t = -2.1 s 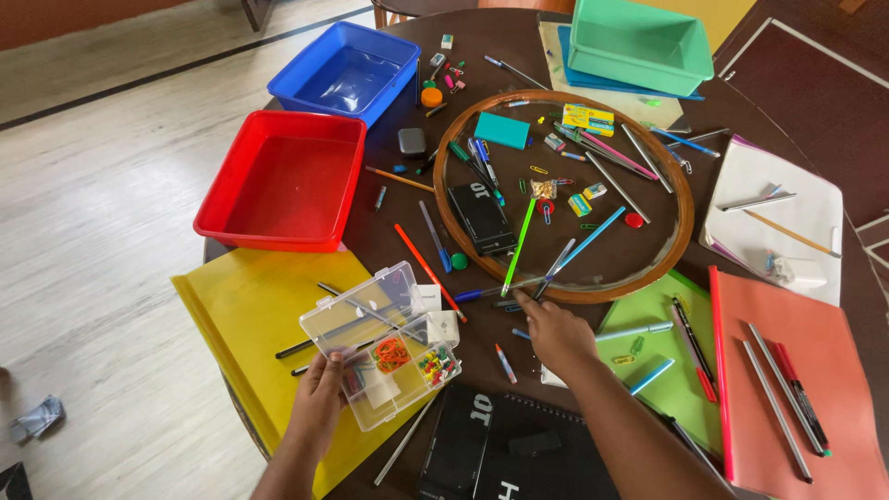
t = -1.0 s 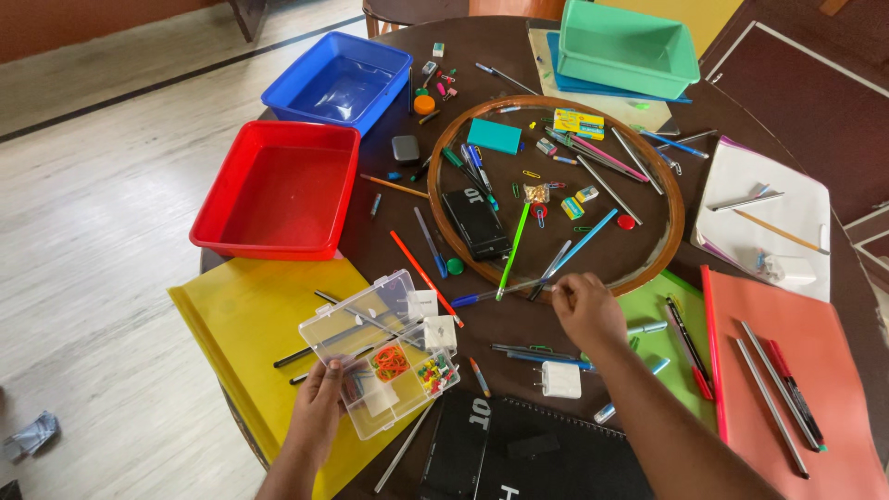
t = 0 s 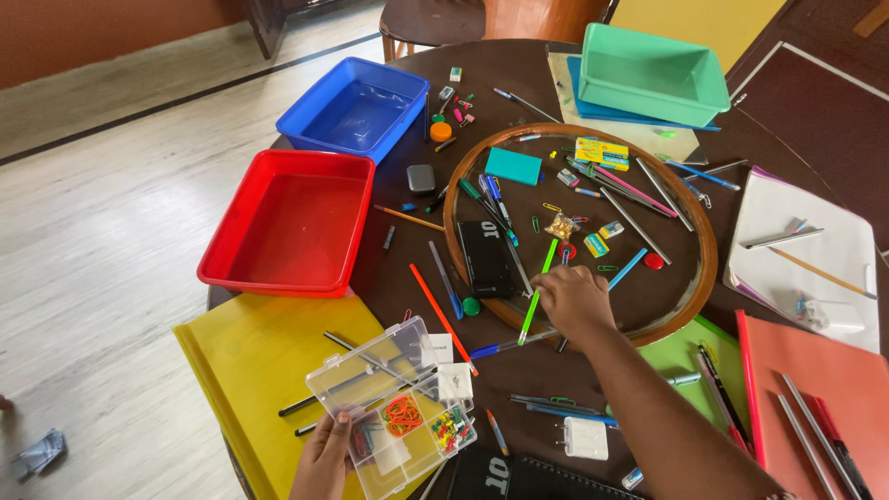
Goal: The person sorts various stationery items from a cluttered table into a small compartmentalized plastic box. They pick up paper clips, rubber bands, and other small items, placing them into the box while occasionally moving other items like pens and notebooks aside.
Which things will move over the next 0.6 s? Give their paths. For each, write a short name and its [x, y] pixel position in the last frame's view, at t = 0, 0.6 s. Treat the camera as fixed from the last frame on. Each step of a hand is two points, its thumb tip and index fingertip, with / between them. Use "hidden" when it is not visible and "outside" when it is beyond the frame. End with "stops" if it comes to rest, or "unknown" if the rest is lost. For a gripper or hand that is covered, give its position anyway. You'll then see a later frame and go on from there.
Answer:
right hand: [541, 292]/[537, 286] [483, 359]/[486, 348]

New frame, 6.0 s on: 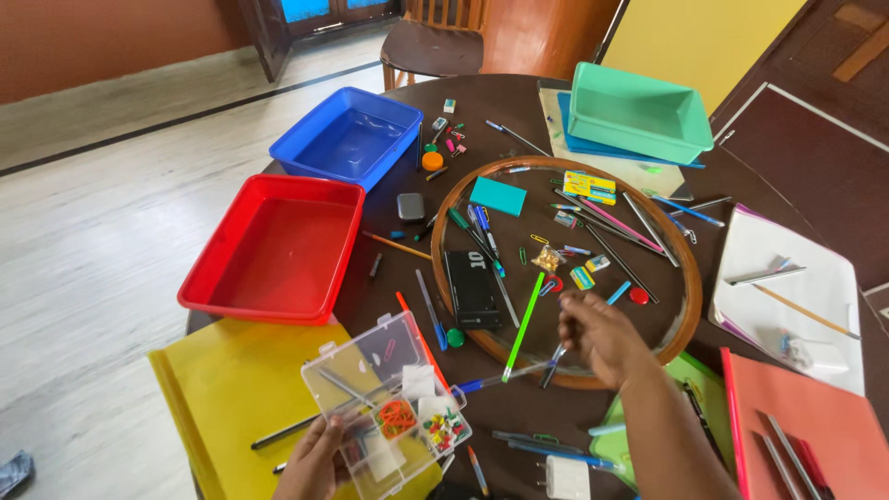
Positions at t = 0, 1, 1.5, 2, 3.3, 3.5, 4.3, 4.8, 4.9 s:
clear plastic compartment box: [388, 408] [439, 451] [416, 444] [455, 444] [295, 391] [265, 375] [264, 363] stops
left hand: [335, 419]/[354, 410] [381, 456]/[400, 450] [356, 452]/[379, 443] [392, 442]/[412, 435] [221, 378]/[256, 387] [197, 361]/[231, 357] [203, 353]/[237, 356] stops
right hand: [568, 303]/[565, 303] [575, 493]/[575, 451] [565, 468]/[565, 451] [506, 499]/[514, 437] [432, 426]/[437, 418] [423, 421]/[432, 410] [402, 371]/[402, 360] [386, 349]/[391, 339] [377, 338]/[382, 328]

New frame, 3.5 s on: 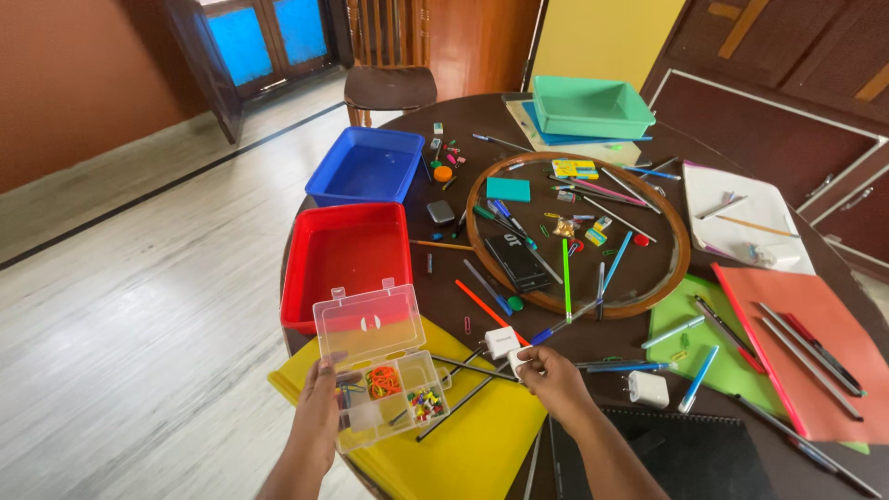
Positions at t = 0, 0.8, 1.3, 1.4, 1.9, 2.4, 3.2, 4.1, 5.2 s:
clear plastic compartment box: [379, 365] [368, 361] [373, 359] [375, 360] [393, 350] [407, 345] [417, 344] [443, 331] [508, 303]
pink paper clip: [467, 325] [467, 325] [462, 325] [459, 313] [388, 340] hidden hidden hidden hidden
green paper clip: [543, 231] [543, 231] [543, 231] [543, 231] [543, 231] [543, 231] [543, 235] [447, 309] hidden
left hand: [324, 365]/[344, 358] [317, 363]/[341, 361] [323, 361]/[346, 361] [323, 363]/[347, 364] [342, 348]/[365, 349] [357, 349]/[378, 349] [366, 353]/[385, 352] [390, 329]/[413, 331] [463, 309]/[482, 311]
right hand: [517, 369]/[518, 362] [487, 336]/[482, 329] [462, 327]/[462, 319] [457, 317]/[457, 309] [391, 344]/[389, 338] [491, 316]/[490, 310] [543, 242]/[545, 239] [458, 317]/[456, 312] [628, 251]/[617, 245]

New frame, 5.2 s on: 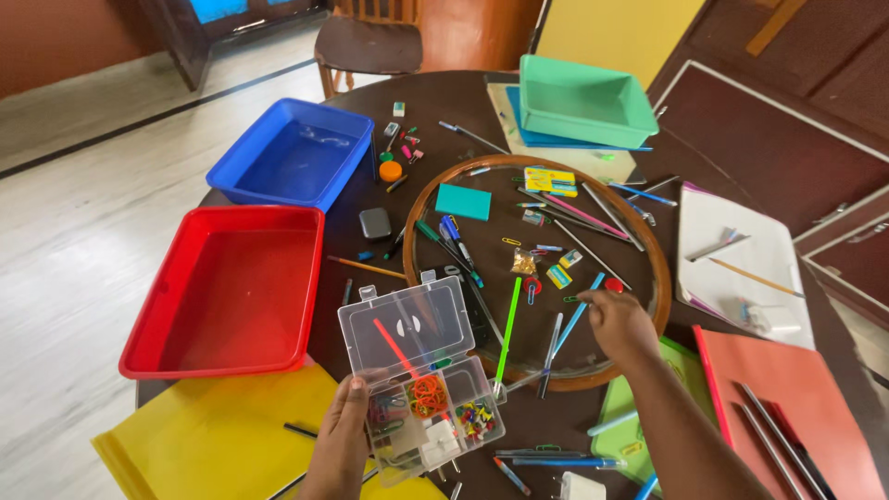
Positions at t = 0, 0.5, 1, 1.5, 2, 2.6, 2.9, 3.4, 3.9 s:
clear plastic compartment box: [421, 372] [437, 364] [443, 374] [441, 381] [434, 382] [429, 380] [426, 382] [430, 384] [442, 384]
light blue paper clip: [531, 293] [531, 293] [531, 293] [531, 293] [531, 293] [528, 290] [537, 288] [535, 286] [462, 336]
left hand: [357, 379]/[388, 377] [381, 373]/[403, 369] [384, 381]/[408, 379] [381, 392]/[409, 389] [371, 392]/[399, 387] [365, 392]/[393, 387] [363, 394]/[391, 389] [367, 392]/[396, 392] [382, 395]/[407, 391]
right hand: [593, 307]/[582, 295] [572, 304]/[571, 297] [572, 305]/[575, 304] [568, 316]/[573, 304] [589, 284]/[582, 283] [525, 293]/[527, 287] [533, 298]/[547, 288] [541, 302]/[539, 288] [467, 352]/[458, 341]

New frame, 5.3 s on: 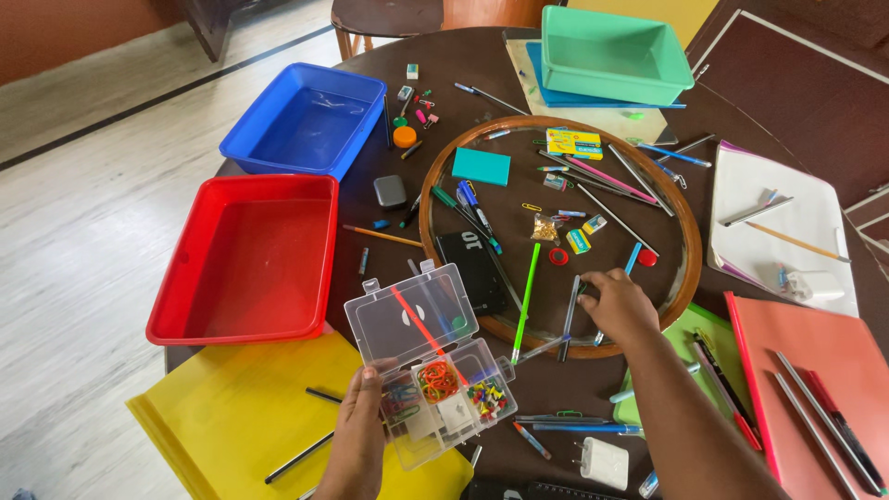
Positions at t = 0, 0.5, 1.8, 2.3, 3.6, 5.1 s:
clear plastic compartment box: [429, 358] [433, 359] [443, 354] [429, 363] [452, 359] [345, 370]
clear pen with black cap: [569, 318] [576, 310] [528, 380] stops
left hand: [369, 369]/[396, 364] [374, 371]/[400, 365] [382, 363]/[408, 360] [367, 378]/[391, 372] [391, 365]/[417, 366] [273, 372]/[307, 370]
right hand: [580, 301]/[584, 278] [584, 284]/[590, 284] [573, 243]/[569, 234] [569, 223]/[565, 221] [537, 273]/[532, 266] [576, 436]/[573, 407]

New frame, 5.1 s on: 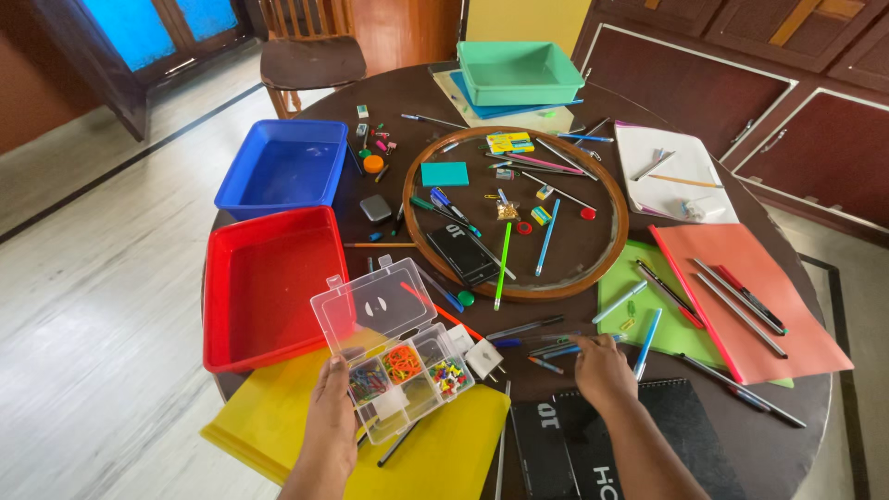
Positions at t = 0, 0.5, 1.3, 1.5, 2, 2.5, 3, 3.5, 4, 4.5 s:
clear plastic compartment box: [392, 346] [387, 353] [431, 354] [453, 358] [461, 365] [457, 366] [470, 369] [467, 372] [478, 366] [493, 369]
green paper clip: hidden [569, 340] [558, 334] [505, 336] hidden hidden hidden hidden hidden hidden
left hand: [335, 360]/[360, 356] [328, 361]/[354, 360] [376, 357]/[400, 357] [400, 360]/[422, 360] [407, 367]/[430, 368] [401, 368]/[423, 368] [418, 366]/[442, 367] [415, 369]/[433, 370] [428, 364]/[450, 367] [440, 365]/[459, 367]
right hand: [579, 356]/[570, 337] [567, 344]/[569, 337] [557, 338]/[559, 340] [509, 340]/[512, 335] [567, 333]/[564, 323] [542, 341]/[540, 327] [503, 354]/[503, 348] [630, 337]/[626, 332] [624, 344]/[622, 341] [624, 341]/[623, 335]

